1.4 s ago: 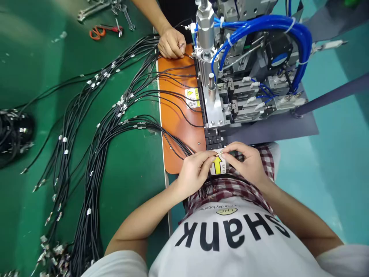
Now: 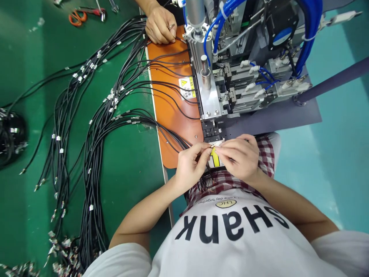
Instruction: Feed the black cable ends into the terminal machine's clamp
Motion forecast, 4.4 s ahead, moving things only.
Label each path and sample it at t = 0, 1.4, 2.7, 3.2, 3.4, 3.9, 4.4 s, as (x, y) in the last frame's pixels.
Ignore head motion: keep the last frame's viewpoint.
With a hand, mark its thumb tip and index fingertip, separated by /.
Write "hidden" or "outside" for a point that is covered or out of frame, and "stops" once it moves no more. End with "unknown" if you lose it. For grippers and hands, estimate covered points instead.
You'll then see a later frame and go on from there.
black cable with metal terminal: (212, 147) (214, 148) (213, 149) (213, 149) (214, 149) (216, 145) (216, 131)
left hand: (211, 153)/(212, 151) (214, 150)/(213, 149) (216, 151)/(213, 152) (217, 152)/(214, 152) (217, 152)/(214, 152) (214, 150)/(215, 148) (211, 134)/(215, 132)
right hand: (219, 152)/(215, 152) (218, 151)/(219, 154) (218, 152)/(215, 151) (216, 151)/(215, 151) (216, 150)/(217, 152) (223, 142)/(223, 146) (223, 128)/(224, 132)

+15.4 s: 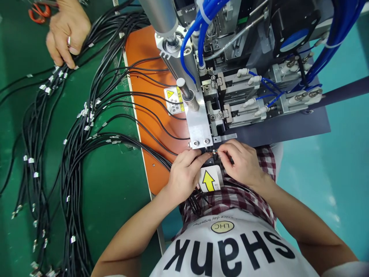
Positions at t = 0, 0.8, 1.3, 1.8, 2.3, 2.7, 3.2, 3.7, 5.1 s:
right hand: (222, 153)/(219, 155) (218, 152)/(218, 154) (217, 151)/(219, 155) (218, 150)/(220, 155) (218, 152)/(218, 153) (221, 154)/(220, 155) (224, 157)/(219, 152) (224, 165)/(217, 154) (223, 164)/(215, 155)

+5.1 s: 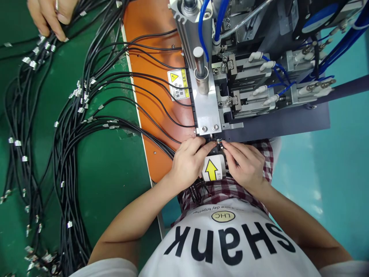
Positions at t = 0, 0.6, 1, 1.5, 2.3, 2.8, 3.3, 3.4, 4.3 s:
right hand: (228, 153)/(222, 143) (228, 158)/(222, 143) (228, 157)/(222, 144) (229, 146)/(228, 143) (226, 146)/(223, 143) (227, 149)/(223, 144) (225, 146)/(223, 145) stops

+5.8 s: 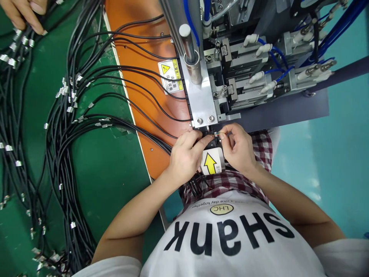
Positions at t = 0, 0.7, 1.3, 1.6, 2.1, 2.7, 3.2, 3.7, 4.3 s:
black cable with metal terminal: (214, 135) (214, 136) (215, 134) (215, 134) (211, 136) (185, 126) stops
black cable with metal terminal: hidden hidden hidden hidden hidden hidden hidden (198, 216) (211, 168)
left hand: (203, 145)/(214, 136) (201, 144)/(215, 137) (203, 145)/(215, 135) (203, 144)/(215, 136) (187, 155)/(196, 142) (186, 153)/(195, 137) (180, 177)/(182, 172) (202, 212)/(199, 211) (207, 177)/(211, 171)
right hand: (223, 135)/(222, 136) (219, 131)/(221, 135) (219, 131)/(221, 137) (220, 132)/(221, 137) (226, 135)/(221, 135) (238, 140)/(234, 141) (255, 153)/(252, 153) (245, 167)/(241, 165) (221, 168)/(215, 168)

